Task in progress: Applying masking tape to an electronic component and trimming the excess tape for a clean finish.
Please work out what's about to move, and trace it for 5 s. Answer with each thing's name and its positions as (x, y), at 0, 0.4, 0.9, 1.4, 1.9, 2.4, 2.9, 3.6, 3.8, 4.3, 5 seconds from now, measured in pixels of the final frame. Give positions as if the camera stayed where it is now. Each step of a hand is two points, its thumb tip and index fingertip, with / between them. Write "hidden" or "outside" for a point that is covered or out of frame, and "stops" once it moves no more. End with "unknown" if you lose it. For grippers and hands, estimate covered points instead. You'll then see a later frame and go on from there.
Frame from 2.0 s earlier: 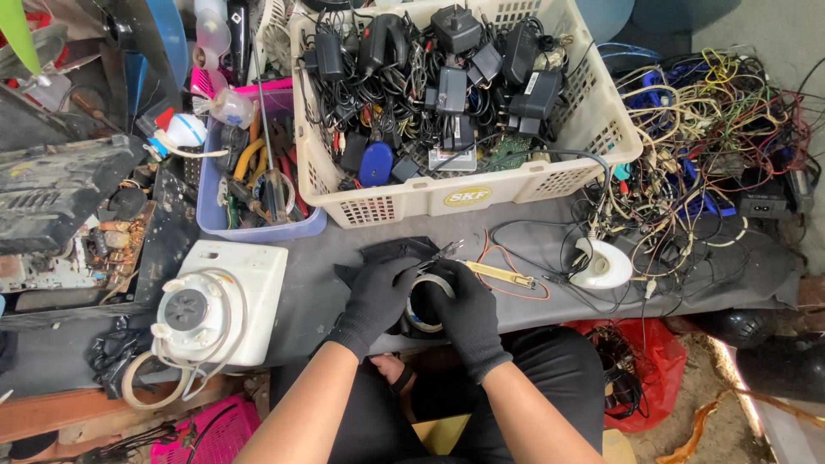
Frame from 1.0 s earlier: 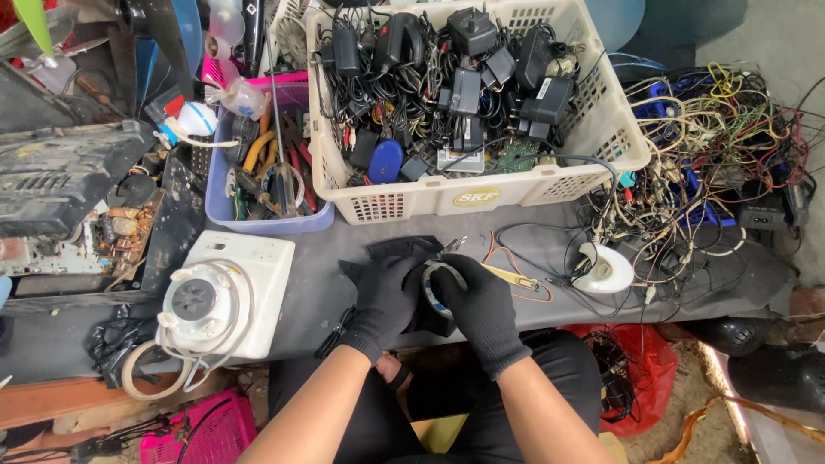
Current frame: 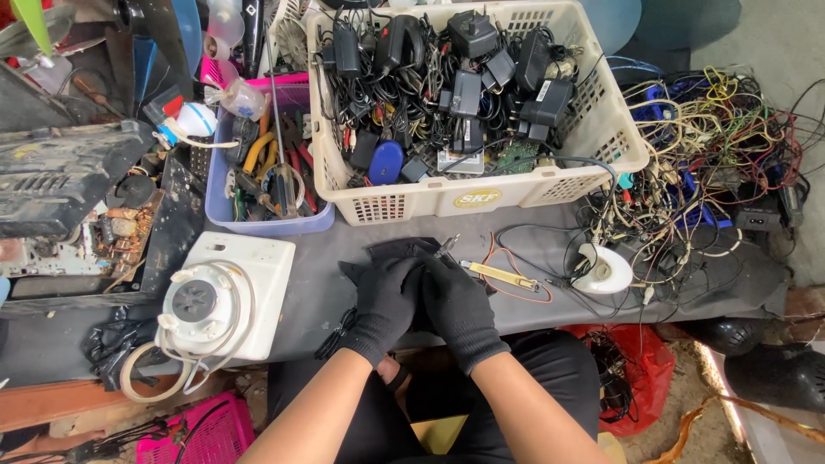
roll of tape: hidden hidden hidden hidden hidden (441, 288) (427, 275) (423, 270) (427, 279) (428, 284) (432, 284)
black power adapter with bundled cable: (412, 273) (412, 273) (411, 274) (416, 277) (414, 278) (409, 280) (389, 306) (384, 307) (387, 309) (386, 308) (401, 287)
left hand: (416, 268)/(420, 253) (419, 267)/(422, 255) (426, 271)/(424, 258) (424, 271)/(430, 259) (420, 266)/(427, 276) (425, 261)/(423, 262) (422, 254)/(422, 252) (424, 263)/(422, 260) (425, 262)/(424, 260) (427, 271)/(423, 267) (431, 264)/(426, 254)
right hand: (422, 276)/(422, 259) (422, 275)/(417, 252) (423, 280)/(420, 257) (425, 281)/(421, 260) (425, 285)/(427, 254) (423, 281)/(434, 268) (431, 282)/(428, 286) (419, 278)/(423, 267) (425, 270)/(426, 263) (439, 273)/(465, 242) (439, 268)/(428, 252)

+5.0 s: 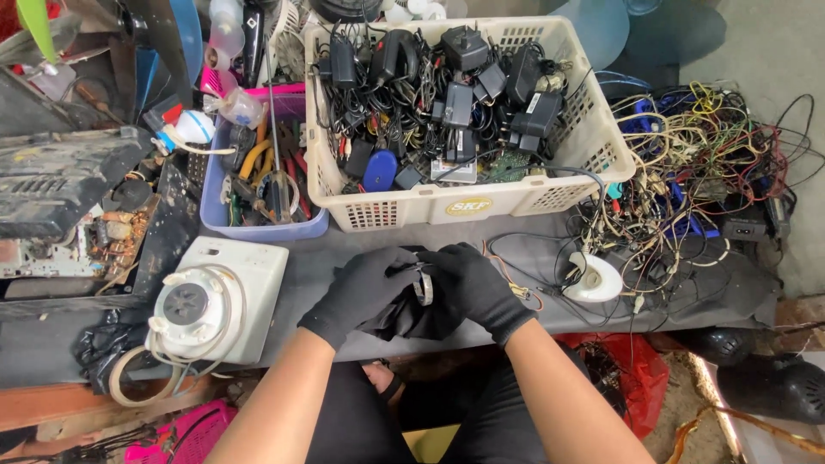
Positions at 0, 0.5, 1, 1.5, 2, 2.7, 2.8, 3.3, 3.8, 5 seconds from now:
roll of tape: (424, 287) (426, 286) (427, 286) (426, 284) (417, 269) (414, 248) (414, 247) (422, 243) (426, 270) (435, 307)
black power adapter with bundled cable: (393, 290) (396, 292) (395, 293) (396, 290) (386, 307) (388, 306) (387, 307) (394, 300) (399, 299) (401, 295)
left hand: (422, 267)/(419, 258) (417, 269)/(418, 261) (423, 270)/(422, 258) (421, 255)/(419, 249) (431, 260)/(425, 265) (424, 261)/(422, 268) (424, 259)/(423, 267) (434, 262)/(432, 262) (434, 301)/(422, 282) (435, 319)/(427, 309)
right hand: (431, 272)/(421, 256) (434, 269)/(427, 258) (432, 267)/(431, 260) (435, 267)/(431, 259) (421, 280)/(423, 276) (425, 281)/(427, 276) (425, 281)/(427, 276) (423, 279)/(430, 277) (422, 271)/(422, 273) (433, 272)/(424, 272)

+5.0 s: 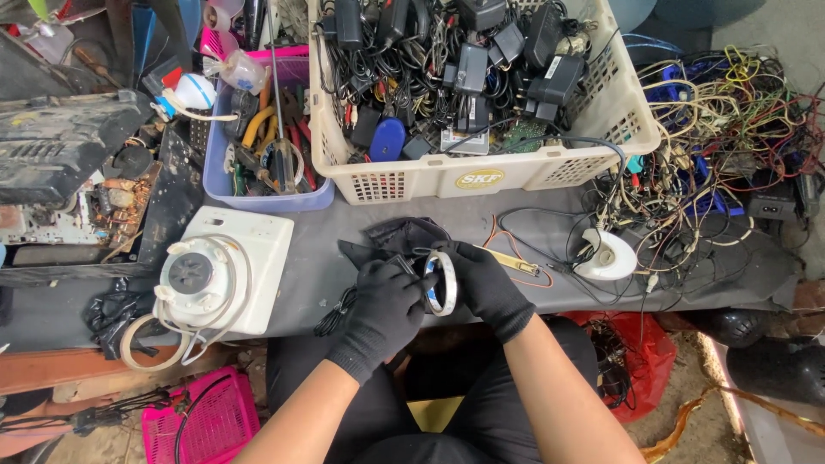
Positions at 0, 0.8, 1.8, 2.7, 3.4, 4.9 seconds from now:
roll of tape: (440, 284) (424, 289) (403, 283) (418, 277) (410, 262) (404, 253)
black power adapter with bundled cable: (405, 271) (383, 283) (370, 277) (374, 282) (383, 271) (387, 249)
left hand: (439, 296)/(432, 285) (430, 252)/(427, 245) (401, 236)/(395, 240) (409, 248)/(398, 252) (406, 251)/(401, 237) (398, 232)/(394, 231)
right hand: (438, 248)/(429, 248) (427, 246)/(420, 240) (409, 254)/(402, 239) (410, 252)/(399, 229) (411, 246)/(402, 231) (390, 264)/(405, 255)

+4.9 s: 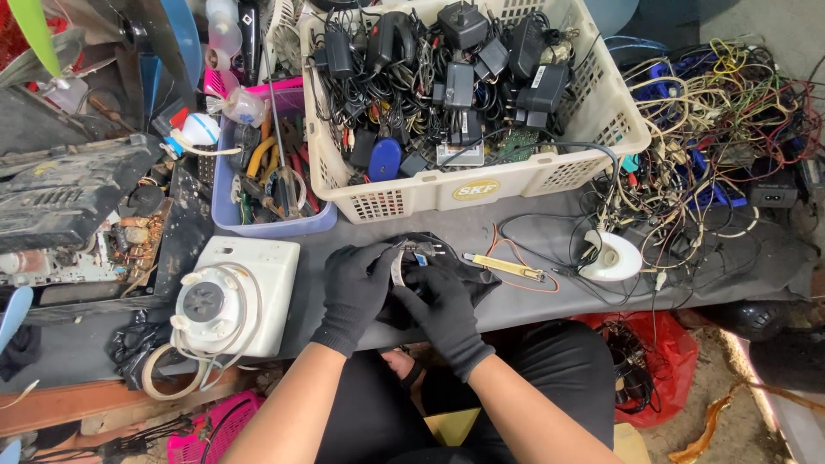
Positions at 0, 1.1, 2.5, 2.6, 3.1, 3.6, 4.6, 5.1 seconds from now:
roll of tape: (406, 267) (503, 179) (494, 205) stops
black power adapter with bundled cable: (389, 264) (476, 153) (471, 153) (469, 154) (467, 156) (467, 160) hidden hidden
yellow utility knife: (504, 267) (504, 267) hidden hidden hidden (498, 255) (554, 230) (534, 174)
left hand: (398, 247)/(394, 246) (509, 143)/(499, 143) (498, 155)/(470, 174) (497, 157)/(473, 176) (494, 164)/(483, 178) (499, 166)/(492, 168) (487, 162)/(486, 161) (483, 161)/(486, 160)
right hand: (393, 279)/(407, 269) (518, 175)/(506, 175) (487, 207)/(506, 178) (486, 214)/(509, 180) (495, 223)/(520, 187) (511, 251)/(519, 232) (548, 238)/(552, 226) (541, 185)/(535, 175)

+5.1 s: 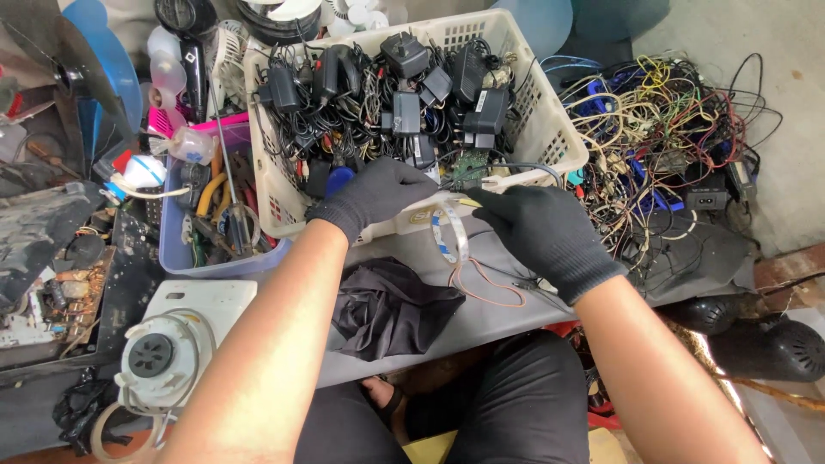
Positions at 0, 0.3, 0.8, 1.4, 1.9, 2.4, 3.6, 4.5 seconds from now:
black power adapter with bundled cable: hidden hidden hidden hidden (401, 176) (374, 168) (381, 72) (363, 69)
yellow utility knife: (474, 202) (459, 195) (460, 188) (510, 251) (482, 257) stops
left hand: (433, 188)/(437, 185) (433, 186)/(438, 184) (436, 187)/(440, 187) (438, 188)/(439, 186) (409, 147)/(412, 153) (352, 116)/(357, 123) (347, 68)/(373, 51) (381, 66)/(366, 54)
right hand: (485, 210)/(479, 200) (470, 200)/(470, 201) (478, 184)/(482, 196) (505, 254)/(509, 248) (477, 266)/(481, 254) (479, 265)/(483, 257) stops

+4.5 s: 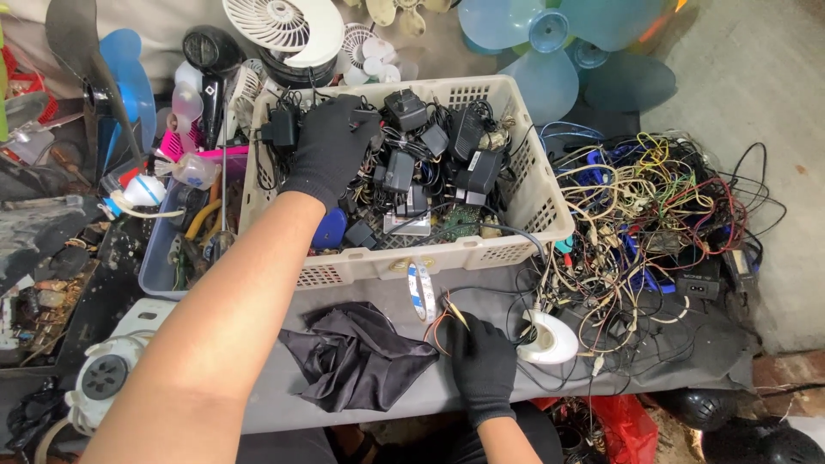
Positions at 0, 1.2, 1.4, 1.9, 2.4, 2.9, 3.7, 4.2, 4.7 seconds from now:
black power adapter with bundled cable: (362, 120) (382, 119) stops
yellow utility knife: (459, 314) (460, 316) (459, 317) (459, 316) (454, 317) (450, 330) (457, 339) stops
left hand: (375, 121)/(363, 108) (402, 158)/(408, 127) (392, 149)/(398, 112) (402, 162)/(403, 135) (363, 229)/(359, 220) (356, 225)/(348, 240) (369, 226)/(338, 262) (373, 237)/(382, 224) (382, 216)/(372, 218)
right hand: (459, 325)/(461, 317) (458, 324)/(462, 316) (457, 324)/(462, 316) (457, 325)/(461, 317) (454, 328)/(459, 328) (455, 327)/(464, 307) (581, 453)/(588, 437) outside (598, 431)/(589, 419)

